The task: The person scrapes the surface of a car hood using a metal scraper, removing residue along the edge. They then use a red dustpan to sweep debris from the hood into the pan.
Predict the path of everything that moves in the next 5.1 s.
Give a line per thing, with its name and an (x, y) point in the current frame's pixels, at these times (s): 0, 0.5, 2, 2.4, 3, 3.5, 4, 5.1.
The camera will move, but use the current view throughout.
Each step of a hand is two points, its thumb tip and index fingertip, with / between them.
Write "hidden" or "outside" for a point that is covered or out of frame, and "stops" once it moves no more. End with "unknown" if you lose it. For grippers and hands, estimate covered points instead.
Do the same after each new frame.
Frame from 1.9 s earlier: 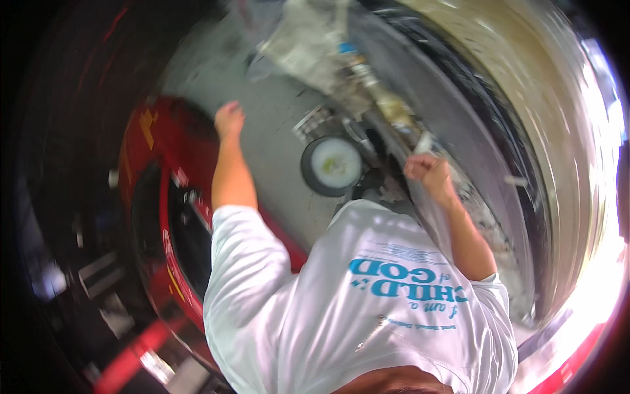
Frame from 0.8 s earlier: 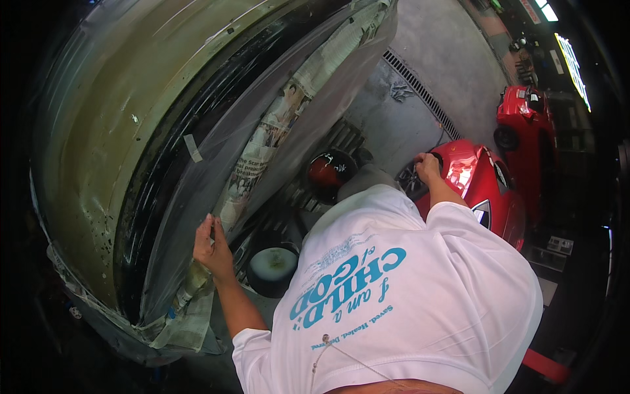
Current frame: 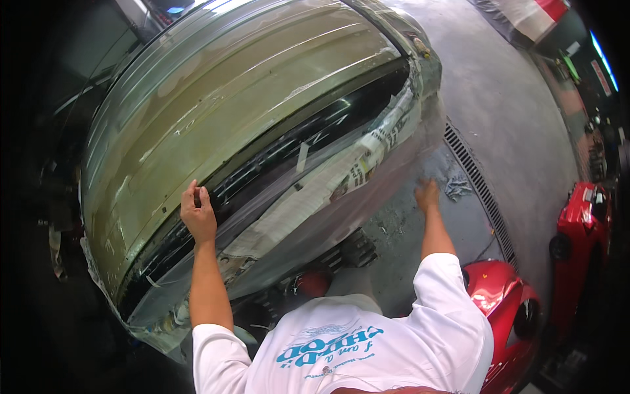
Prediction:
metal scraper with yellowish handle: (420, 46) (419, 45) (357, 88) (304, 110) (228, 168) (226, 165) (195, 190) (169, 222)
left hand: (202, 188)/(195, 179) (202, 205)/(198, 184) (203, 208)/(199, 188) (209, 204)/(201, 185) (209, 206)/(197, 181) (219, 195)/(207, 176) (176, 244)/(169, 230) (153, 263)/(145, 250)
right hand: (420, 188)/(424, 179) (422, 47)/(428, 45) (363, 92)/(360, 82) (314, 109)/(313, 99) (238, 167)/(240, 157) (232, 168)/(233, 157) (203, 196)/(196, 183) (172, 226)/(170, 216)

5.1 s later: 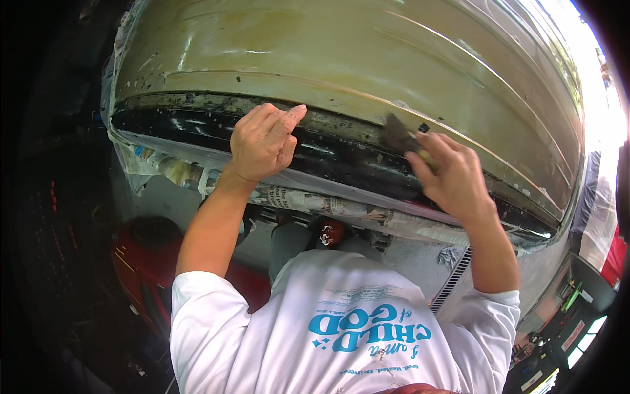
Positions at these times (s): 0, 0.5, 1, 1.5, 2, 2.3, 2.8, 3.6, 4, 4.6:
metal scraper with yellowish handle: (404, 139) (374, 129) (378, 128) (379, 128) (380, 121) (381, 121) (388, 118) (364, 112) (328, 117) (307, 104)
left hand: (286, 131)/(305, 109) (278, 128)/(300, 96) (287, 128)/(302, 94) (284, 124)/(303, 91) (283, 124)/(302, 89) (290, 124)/(303, 88) (296, 120)/(306, 86) (296, 125)/(310, 90) (273, 118)/(264, 82) (214, 104)/(216, 96)
right hand: (411, 156)/(420, 142) (384, 149)/(391, 131) (385, 144)/(391, 130) (386, 145)/(393, 129) (386, 139)/(394, 124) (390, 139)/(398, 124) (392, 135)/(402, 121) (371, 134)/(382, 121) (340, 131)/(350, 121) (320, 125)/(315, 96)

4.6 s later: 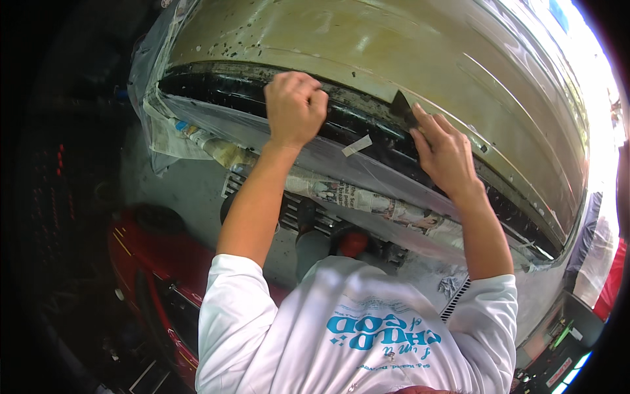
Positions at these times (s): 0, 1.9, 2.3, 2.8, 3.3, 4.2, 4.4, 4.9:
metal scraper with yellowish handle: (407, 112) (428, 131) (428, 133) (425, 129) (404, 113) (371, 101) (383, 106) (378, 104)
left hand: (315, 90)/(316, 83) (316, 111)/(323, 102) (316, 106)/(323, 98) (317, 107)/(324, 99) (318, 106)/(325, 99) (316, 107)/(327, 92) (316, 106)/(326, 85) (322, 104)/(333, 77)
right hand: (415, 131)/(414, 107) (440, 146)/(441, 128) (438, 149)/(441, 137) (434, 145)/(440, 132) (416, 133)/(423, 121) (385, 117)/(396, 112) stops

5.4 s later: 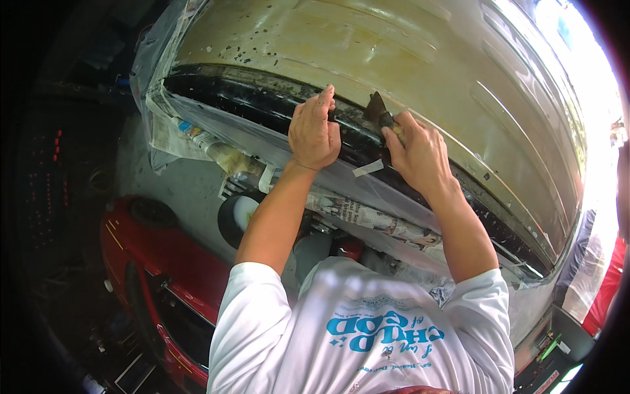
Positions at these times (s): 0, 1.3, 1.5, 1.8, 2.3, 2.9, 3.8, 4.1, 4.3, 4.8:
metal scraper with yellowish handle: (382, 116) (366, 114) (377, 123) (364, 113) (374, 118) (369, 119) (377, 123) (377, 120) (377, 122) (373, 118)
left hand: (329, 119)/(332, 84) (286, 83)/(287, 55) (285, 81)/(286, 52) (286, 82)/(288, 55) (286, 83)/(285, 52) (281, 86)/(280, 52) (281, 81)/(280, 51) stops
right hand: (383, 128)/(395, 123) (369, 130)/(386, 128) (373, 133)/(388, 132) (368, 127)/(384, 125) (367, 126)/(383, 123) (362, 130)/(377, 129) (374, 136)/(389, 136) (376, 135)/(392, 133) (374, 133)/(390, 130) (371, 128)/(386, 124)

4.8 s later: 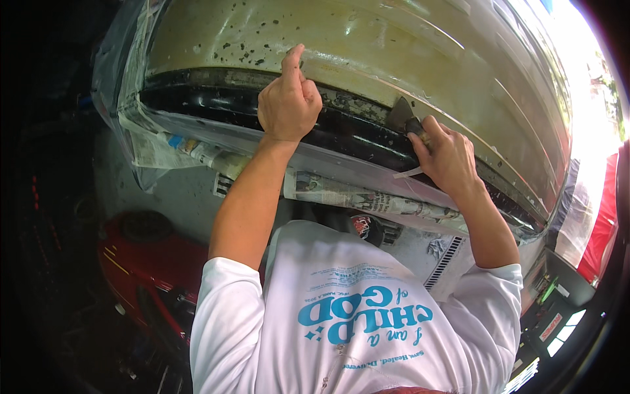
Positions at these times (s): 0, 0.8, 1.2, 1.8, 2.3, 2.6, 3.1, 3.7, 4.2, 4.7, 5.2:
metal scraper with yellowish handle: (408, 121) (395, 109) (400, 117) (404, 114) (406, 115) (398, 110) (401, 111) (397, 109) (400, 106) (379, 107) (381, 103)
left hand: (299, 80)/(297, 46) (299, 80)/(296, 45) (298, 78)/(296, 42) (299, 80)/(298, 45) (299, 80)/(298, 45) (300, 78)/(298, 44) (300, 78)/(299, 44) (301, 78)/(301, 44) (306, 76)/(301, 42) (308, 76)/(318, 46) (305, 73)/(312, 45)
right hand: (407, 131)/(421, 127) (403, 129)/(417, 125) (399, 128)/(413, 124) (402, 128)/(416, 123) (405, 131)/(419, 127) (398, 128)/(412, 125) (405, 129)/(418, 124) (400, 126)/(415, 121) (404, 122)/(418, 117) (392, 125)/(401, 117) (387, 121)/(396, 112)

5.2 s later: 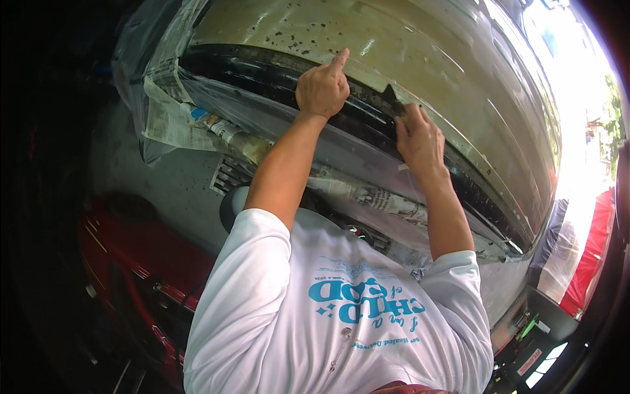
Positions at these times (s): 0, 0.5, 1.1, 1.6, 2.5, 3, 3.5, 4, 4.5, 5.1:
metal scraper with yellowish handle: (395, 103) (437, 118) (456, 192) (411, 122) (382, 94) (383, 95) (383, 92) (380, 96) (373, 90) (383, 93)
left hand: (337, 72)/(348, 50) (340, 71)/(346, 54) (396, 133)/(396, 111) (321, 62)/(319, 53) (323, 67)/(318, 49) (323, 67)/(318, 48) stops
right hand: (398, 119)/(406, 112) (432, 132)/(441, 125) (450, 203)/(454, 198) (412, 138)/(422, 117) (389, 114)/(390, 90) (390, 114)/(391, 90) (390, 110)/(390, 87) (389, 114)/(387, 91) (385, 107)/(381, 84) (392, 111)/(392, 87)

